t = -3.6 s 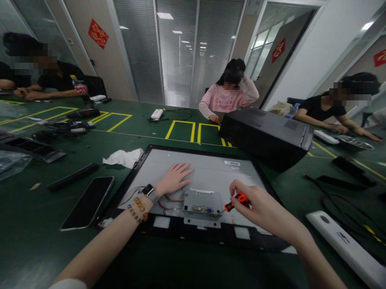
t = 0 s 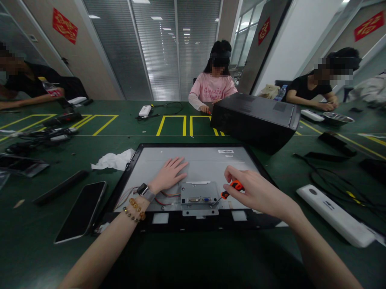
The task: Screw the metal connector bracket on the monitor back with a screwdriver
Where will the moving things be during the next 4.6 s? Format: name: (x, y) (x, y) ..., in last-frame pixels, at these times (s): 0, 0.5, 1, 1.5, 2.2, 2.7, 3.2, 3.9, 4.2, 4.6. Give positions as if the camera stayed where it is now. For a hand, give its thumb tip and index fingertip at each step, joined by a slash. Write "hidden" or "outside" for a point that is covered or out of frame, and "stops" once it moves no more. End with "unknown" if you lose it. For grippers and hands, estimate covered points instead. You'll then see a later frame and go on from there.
right hand: (225, 186)/(227, 184) (225, 187)/(227, 184) (223, 189)/(223, 186) (231, 195)/(224, 189) (226, 194)/(222, 187) (222, 194)/(221, 189) (221, 186)/(221, 188) (220, 187)/(221, 186) (230, 192)/(224, 189) (226, 189)/(223, 188)

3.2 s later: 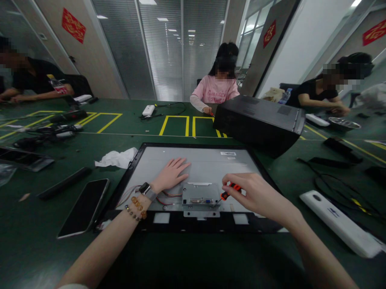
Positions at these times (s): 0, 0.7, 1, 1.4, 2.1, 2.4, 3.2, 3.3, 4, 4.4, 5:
right hand: (224, 188)/(224, 190) (223, 190)/(224, 188) (233, 195)/(226, 191) (228, 192)/(226, 191) (234, 195)/(225, 190) (226, 190)/(228, 190) (230, 197)/(226, 192) (237, 198)/(227, 193) (239, 200)/(228, 192) (229, 195)/(227, 192) (228, 196)/(226, 191)

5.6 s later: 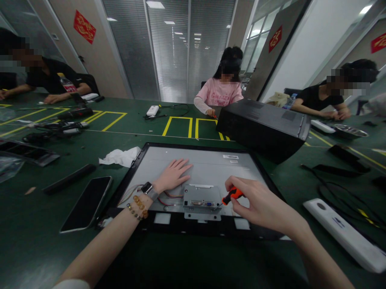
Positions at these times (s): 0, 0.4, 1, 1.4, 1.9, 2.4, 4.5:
orange and black screwdriver: (230, 197) (230, 196) (230, 196) (223, 193) (211, 199) (210, 201) hidden
left hand: (190, 177)/(192, 166) (190, 177)/(192, 166) (188, 172)/(191, 165) (186, 172)/(190, 166) (186, 172)/(190, 166) (186, 172)/(191, 165) (179, 207)/(210, 200)
right hand: (231, 200)/(228, 197) (225, 192)/(228, 194) (230, 198)/(230, 197) (225, 193)/(225, 192) (214, 200)/(213, 199) (219, 204)/(212, 201) (215, 201)/(212, 198)

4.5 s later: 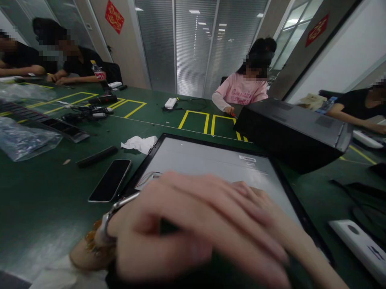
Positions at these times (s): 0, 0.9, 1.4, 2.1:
left hand: (213, 198)/(245, 197) (200, 166)/(203, 158) stops
right hand: (232, 199)/(228, 196) (234, 199)/(223, 193) (234, 199)/(223, 189) (233, 194)/(221, 180)

